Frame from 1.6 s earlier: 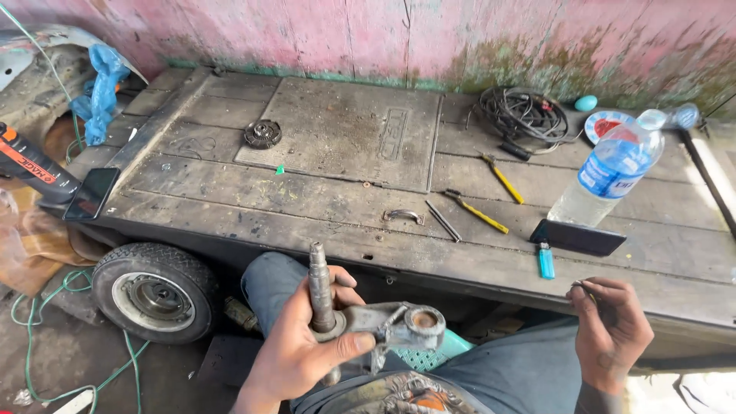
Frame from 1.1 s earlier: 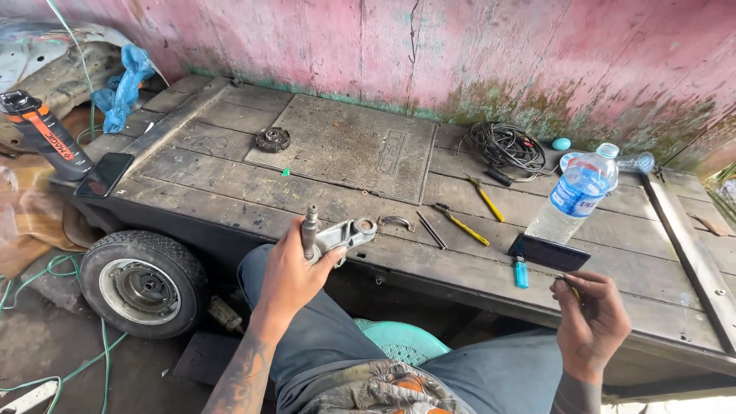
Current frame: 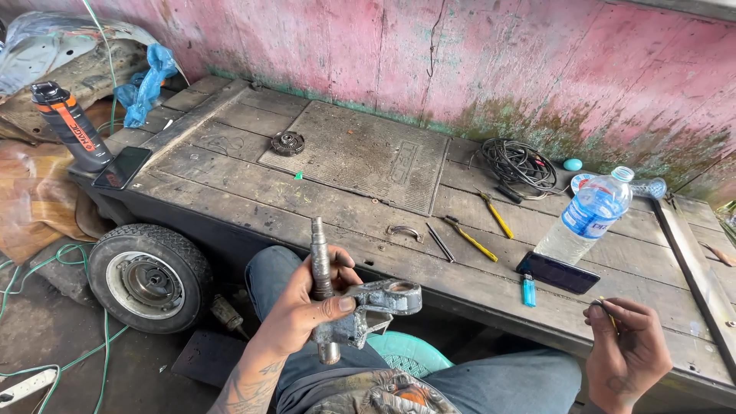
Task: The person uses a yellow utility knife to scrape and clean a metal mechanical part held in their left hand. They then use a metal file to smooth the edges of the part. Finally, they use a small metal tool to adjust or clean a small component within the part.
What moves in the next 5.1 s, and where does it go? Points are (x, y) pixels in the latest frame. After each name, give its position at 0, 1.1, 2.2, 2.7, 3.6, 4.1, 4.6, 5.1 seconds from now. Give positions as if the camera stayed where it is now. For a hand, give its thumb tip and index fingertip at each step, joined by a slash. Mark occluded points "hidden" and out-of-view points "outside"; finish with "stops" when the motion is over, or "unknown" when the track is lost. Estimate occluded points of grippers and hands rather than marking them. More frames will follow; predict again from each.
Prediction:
grey metal bracket with steel shaft: (354, 305) (377, 248) (381, 240) (389, 233) (390, 237) stops
yellow utility knife: (611, 319) (540, 304) (441, 249) (437, 242) (450, 248) stops
left hand: (351, 301)/(350, 263) (374, 224)/(377, 236) (384, 221)/(375, 224) (389, 217)/(384, 206) (398, 251)/(404, 228) (398, 245)/(401, 231) (397, 245)/(399, 235) (396, 247)/(397, 236)
right hand: (595, 306)/(605, 310) (528, 298)/(532, 300) (428, 243)/(430, 243) (425, 237)/(426, 236) (418, 237)/(419, 238) stops

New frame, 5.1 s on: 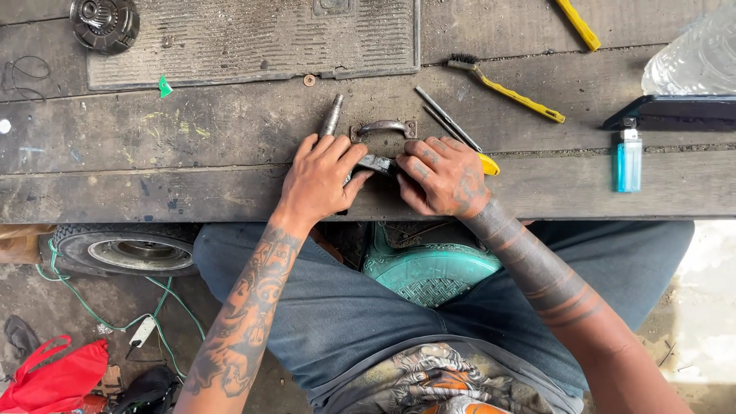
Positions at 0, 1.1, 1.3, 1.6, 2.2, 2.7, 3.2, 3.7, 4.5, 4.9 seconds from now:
grey metal bracket with steel shaft: (357, 166) (359, 160) (358, 157) (351, 135) (354, 113) stops
yellow utility knife: (466, 166) (450, 151) (478, 165) (481, 162) (481, 152) (422, 87) (425, 95) (419, 89) (425, 92) (427, 93)
left hand: (370, 175)/(366, 153) (378, 173)/(367, 147) (375, 169)/(364, 146) (370, 145)/(354, 123) (374, 145)/(363, 100) (381, 137)/(364, 97) stops
right hand: (396, 174)/(403, 167) (437, 156)/(434, 136) (430, 159)/(430, 138) (435, 162)/(433, 142) (435, 142)/(430, 129) (395, 86)/(394, 83) (396, 99)/(391, 100) (397, 93)/(394, 92) (398, 95)/(401, 96) (397, 94)/(400, 95)

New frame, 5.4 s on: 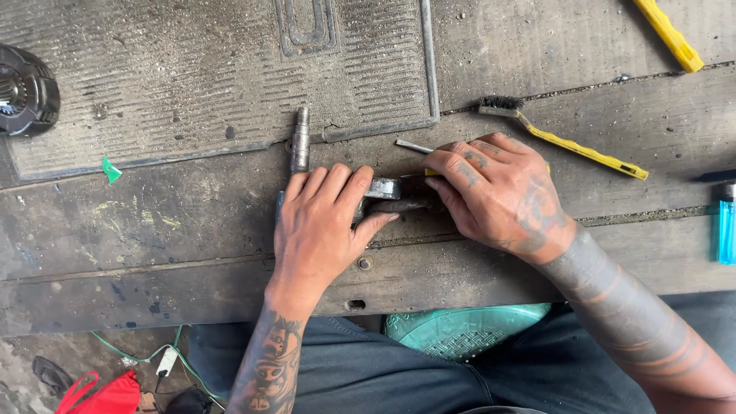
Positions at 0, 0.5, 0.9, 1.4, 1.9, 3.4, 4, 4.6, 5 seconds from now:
grey metal bracket with steel shaft: (357, 190) (355, 189) (355, 190) (355, 190) (356, 191) (374, 208) stops
yellow utility knife: (471, 171) (487, 147) (487, 149) (494, 143) (491, 146) (499, 177) (511, 187) (523, 190) (527, 189)
left hand: (393, 218)/(369, 176) (394, 216)/(366, 175) (395, 216)/(365, 175) (394, 216)/(367, 176) (395, 216)/(365, 176) (404, 227)/(396, 193) stops
right hand: (429, 175)/(426, 167) (410, 186)/(399, 174) (404, 185)/(400, 173) (410, 173)/(410, 163) (408, 177)/(404, 168) (426, 202)/(419, 192) (429, 213)/(430, 207) (434, 210)/(437, 210) (438, 207)/(427, 199)

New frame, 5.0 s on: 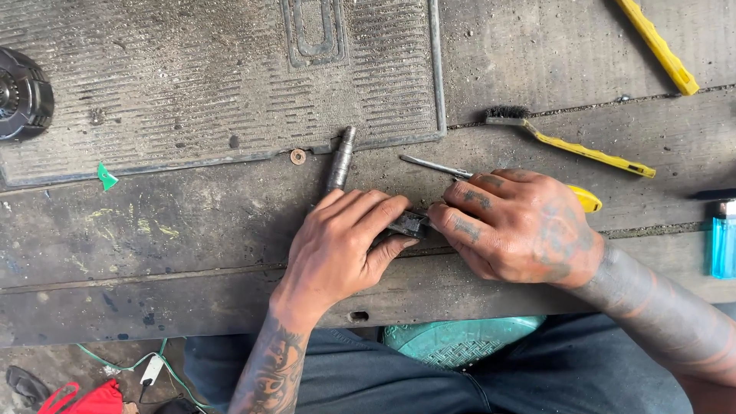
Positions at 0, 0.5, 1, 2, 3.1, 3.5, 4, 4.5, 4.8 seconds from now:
yellow utility knife: (538, 206) (540, 207) (535, 213) (454, 259) (450, 269) (452, 266) (453, 270) (451, 262) (451, 259)
left hand: (416, 239)/(407, 203) (416, 238)/(407, 203) (414, 240)/(406, 204) (420, 243)/(411, 203) (429, 259)/(406, 207) (429, 250)/(402, 209) (428, 254)/(404, 209) (430, 245)/(398, 211) (431, 242)/(398, 210)
right hand: (449, 222)/(437, 213) (449, 224)/(439, 214) (434, 222)/(452, 218) (437, 261)/(437, 238) (431, 258)/(422, 250) (431, 258)/(421, 247) (430, 262)/(421, 255) (433, 254)/(422, 243) (432, 249)/(423, 237)

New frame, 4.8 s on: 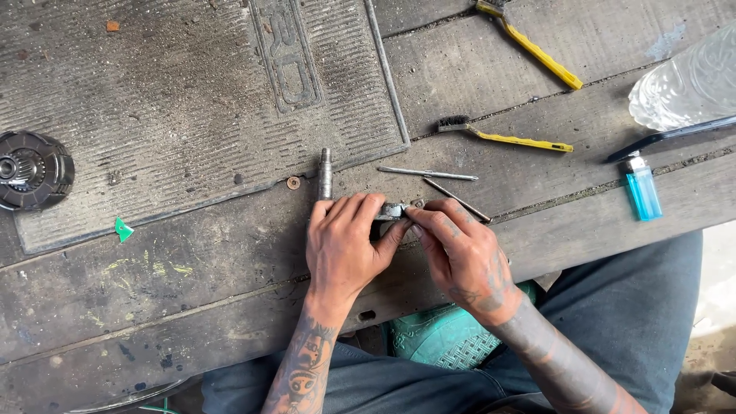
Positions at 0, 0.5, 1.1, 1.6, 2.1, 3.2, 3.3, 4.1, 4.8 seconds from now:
yellow utility knife: (432, 229) (432, 234) (428, 234) (427, 230) (427, 234) (425, 234) (425, 232) (422, 232) (418, 224)
left hand: (415, 222)/(384, 204) (416, 233)/(386, 199) (410, 228)/(386, 201) (411, 223)/(385, 202) (410, 230)/(385, 201) (410, 231)/(381, 200) (409, 228)/(382, 200) (404, 226)/(375, 198) (400, 215)/(372, 204)
right hand: (416, 224)/(407, 217) (417, 232)/(410, 225) (412, 229)/(404, 227) (408, 228)/(403, 223) (411, 232)/(404, 227) (409, 230)/(405, 227) (408, 229)/(402, 227) (403, 229)/(399, 224) (401, 214)/(399, 212)

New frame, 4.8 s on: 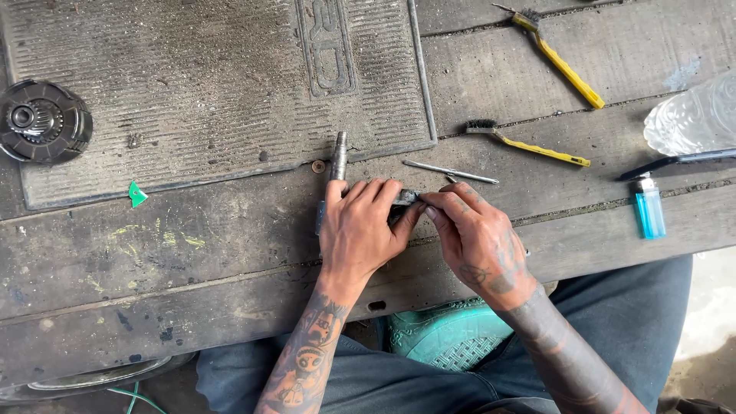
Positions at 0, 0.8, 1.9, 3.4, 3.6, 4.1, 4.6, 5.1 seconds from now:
grey metal bracket with steel shaft: (384, 199) (399, 201) (419, 215) (422, 233) (407, 230) (427, 220) stops
yellow utility knife: (446, 217) (484, 236) (480, 261) (517, 272) (499, 260) (511, 247) (497, 224) (489, 229)
left hand: (427, 207)/(399, 194) (444, 219)/(417, 187) (453, 236)/(437, 200) (444, 237)/(423, 220) (415, 226)/(406, 223) (469, 227)/(431, 188) (483, 238)/(433, 197) (474, 229)/(435, 199)
right hand: (431, 206)/(427, 204) (462, 227)/(456, 219) (464, 251)/(452, 228) (498, 268)/(490, 259) (485, 257)/(481, 246) (490, 246)/(489, 233) (473, 219)/(467, 217) (472, 220)/(465, 220)

